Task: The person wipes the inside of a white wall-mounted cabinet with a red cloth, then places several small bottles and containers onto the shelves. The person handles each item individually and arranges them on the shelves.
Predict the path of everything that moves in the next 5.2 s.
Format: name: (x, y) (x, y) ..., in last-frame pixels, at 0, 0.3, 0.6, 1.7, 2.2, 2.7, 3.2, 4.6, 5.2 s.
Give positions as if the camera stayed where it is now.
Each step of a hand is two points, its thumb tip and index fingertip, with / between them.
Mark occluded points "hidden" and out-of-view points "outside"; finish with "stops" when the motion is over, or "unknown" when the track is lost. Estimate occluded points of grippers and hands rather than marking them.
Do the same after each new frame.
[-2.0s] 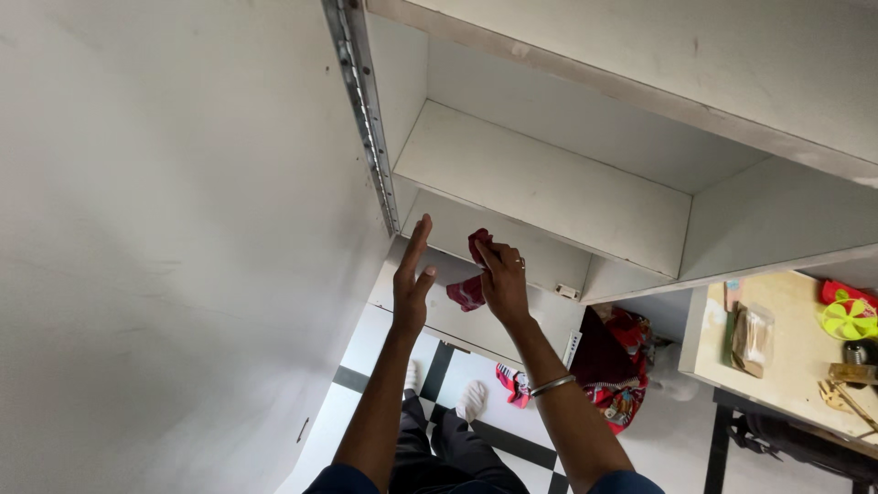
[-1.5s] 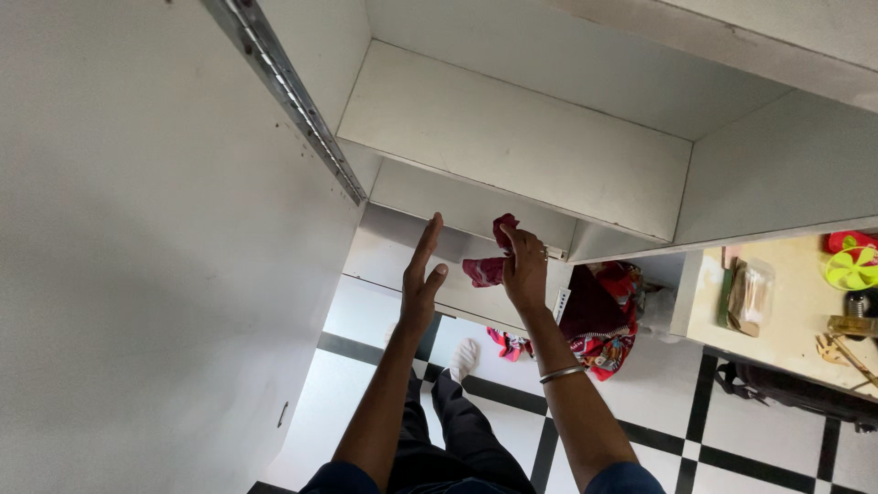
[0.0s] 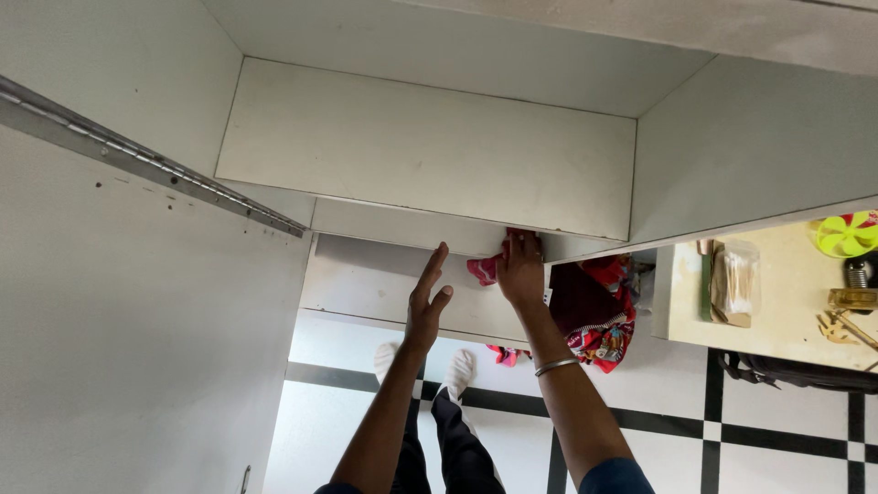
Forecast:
dark red cloth: (491, 265) (494, 263) (498, 268) (497, 260) (488, 257) (483, 245) (454, 230) (477, 234) (458, 232)
left hand: (452, 286)/(441, 245) (460, 280)/(449, 240) (461, 277)/(450, 239) (447, 260)/(434, 222) (406, 260)/(396, 221) (353, 250)/(345, 212) (317, 244)/(310, 208) (390, 245)/(380, 209) (366, 242)/(357, 209)
right hand: (504, 256)/(514, 231) (509, 251)/(518, 227) (518, 237)/(526, 235) (498, 219)/(511, 215) (488, 211)/(505, 204) (455, 196)/(480, 181) (427, 189)/(439, 188) (490, 210)/(507, 201) (477, 203)/(481, 199)

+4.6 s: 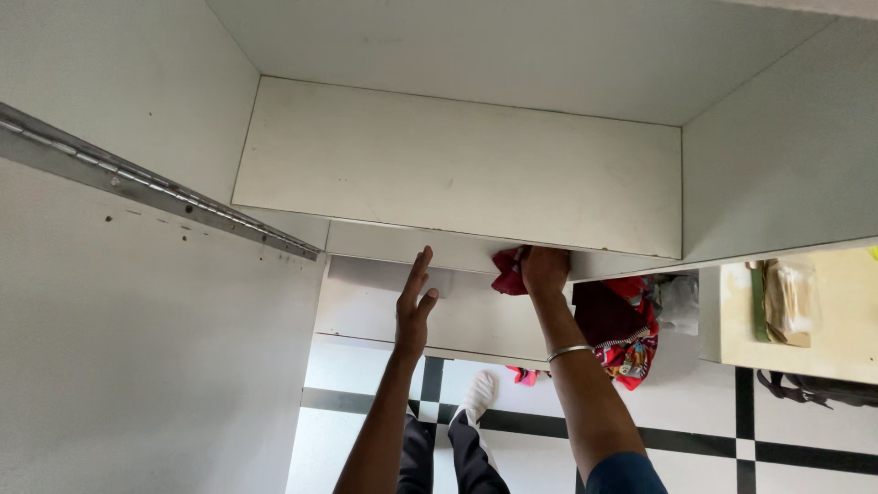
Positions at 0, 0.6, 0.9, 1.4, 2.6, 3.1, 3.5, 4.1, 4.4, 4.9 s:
dark red cloth: (512, 270) (493, 269) (477, 263) (426, 255) (365, 243) (342, 228) (347, 237) (416, 262) (462, 272) (522, 278)
left hand: (437, 288)/(424, 249) (413, 285)/(400, 249) (385, 284)/(372, 249) (346, 282)/(335, 245) (297, 286)/(302, 244) (295, 288)/(300, 247) (308, 296)/(307, 254) (364, 309)/(351, 269) (398, 321)/(385, 278) (455, 323)/(441, 278)
right hand: (525, 246)/(543, 238) (513, 239)/(516, 235) (494, 236)/(490, 239) (437, 226)/(443, 223) (358, 219)/(366, 202) (346, 252)/(340, 234) (364, 259)/(351, 253) (432, 281)/(418, 272) (469, 293)/(463, 281) (522, 304)/(518, 290)

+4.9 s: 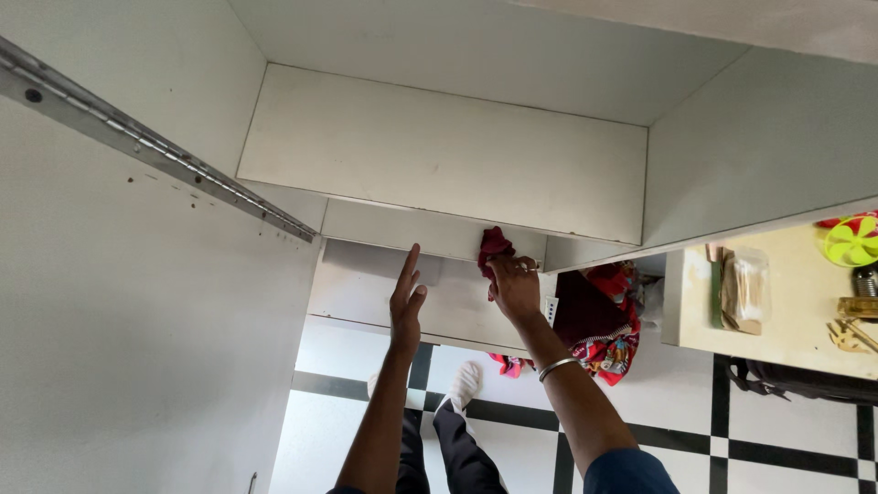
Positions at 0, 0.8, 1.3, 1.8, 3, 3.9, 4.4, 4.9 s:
dark red cloth: (494, 252) (484, 237) (395, 212) (351, 223) (517, 339) (645, 365) (727, 332) (770, 265)
left hand: (423, 286)/(412, 247) (375, 284)/(367, 245) (295, 276)/(294, 240) (278, 278)/(280, 242) (444, 329)/(459, 280) (646, 380)/(657, 325) (723, 343)/(732, 288) (757, 278)/(760, 229)
right hand: (494, 278)/(490, 264) (470, 256)/(476, 226) (390, 237)/(377, 205) (346, 251)/(329, 223) (544, 326)/(543, 320) (726, 394)/(747, 388) (822, 358)/(841, 368) (843, 291)/(867, 277)

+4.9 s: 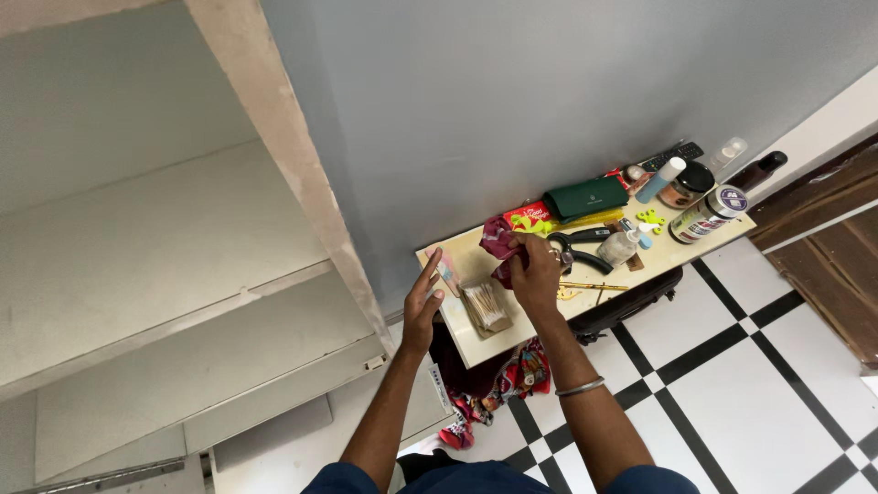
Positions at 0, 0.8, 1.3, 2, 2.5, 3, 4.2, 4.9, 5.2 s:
tall can with purple lid: (707, 215) (707, 215) (707, 215) (707, 215) (707, 215) (707, 215) (707, 215) (709, 234) (698, 247)
left hand: (442, 291)/(436, 251) (489, 281)/(477, 242) (562, 278)/(542, 242) (611, 277)/(580, 239) (647, 272)/(618, 233) (661, 275)/(649, 236) (747, 248)/(713, 211) (753, 253)/(711, 218) (730, 266)/(688, 229)
right hand: (515, 253)/(514, 239) (534, 262)/(533, 239) (616, 264)/(624, 250) (676, 257)/(700, 237) (705, 260)/(714, 242) (757, 290)/(742, 253) (742, 234)/(780, 198) (725, 236)/(758, 217) (718, 246)/(745, 224)

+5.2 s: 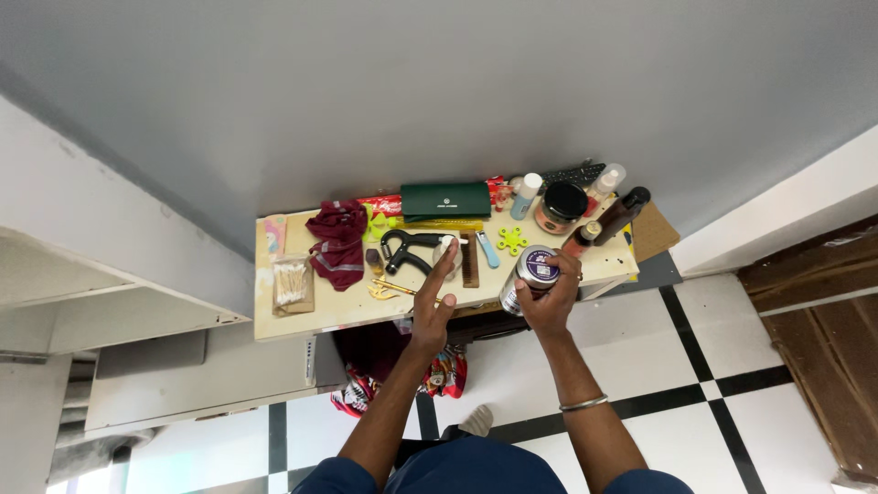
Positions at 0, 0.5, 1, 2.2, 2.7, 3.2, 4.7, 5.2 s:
tall can with purple lid: (531, 277) (433, 297) (299, 338) (1, 294) (10, 233) (71, 193) (101, 190) (101, 184)
left hand: (452, 295)/(450, 247) (304, 347)/(307, 288) (106, 449)/(119, 374) outside outside outside outside outside
right hand: (517, 278)/(549, 260) (405, 312)/(436, 280) (250, 370)/(271, 329) outside outside (3, 202)/(23, 168) (73, 210)/(54, 173) outside/(24, 211)

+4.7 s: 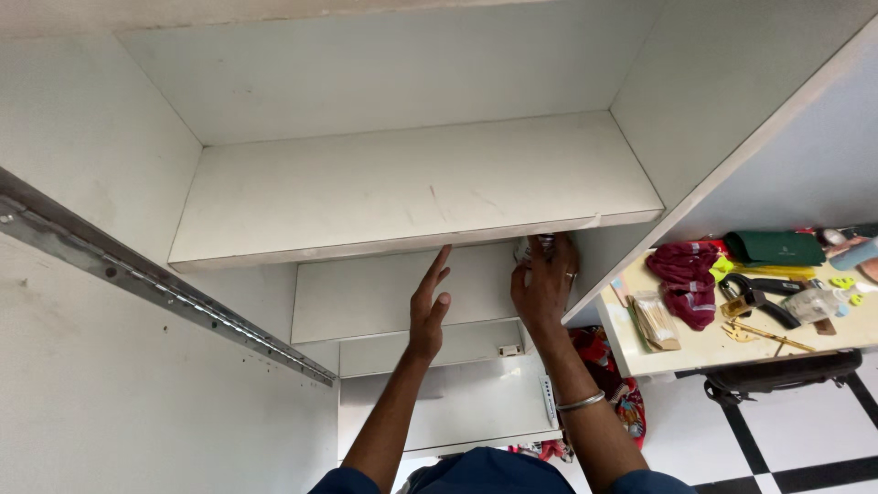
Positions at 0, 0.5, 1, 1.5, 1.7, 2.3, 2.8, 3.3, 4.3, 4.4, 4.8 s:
left hand: (445, 295)/(443, 248) (467, 321)/(469, 268) (541, 374)/(536, 313) (692, 463)/(673, 392) outside/(733, 419) outside/(877, 418) outside outside outside outside outside
right hand: (526, 267)/(533, 234) (537, 305)/(560, 272) (651, 399)/(642, 330) outside/(803, 424) outside/(873, 460) outside outside outside outside outside outside

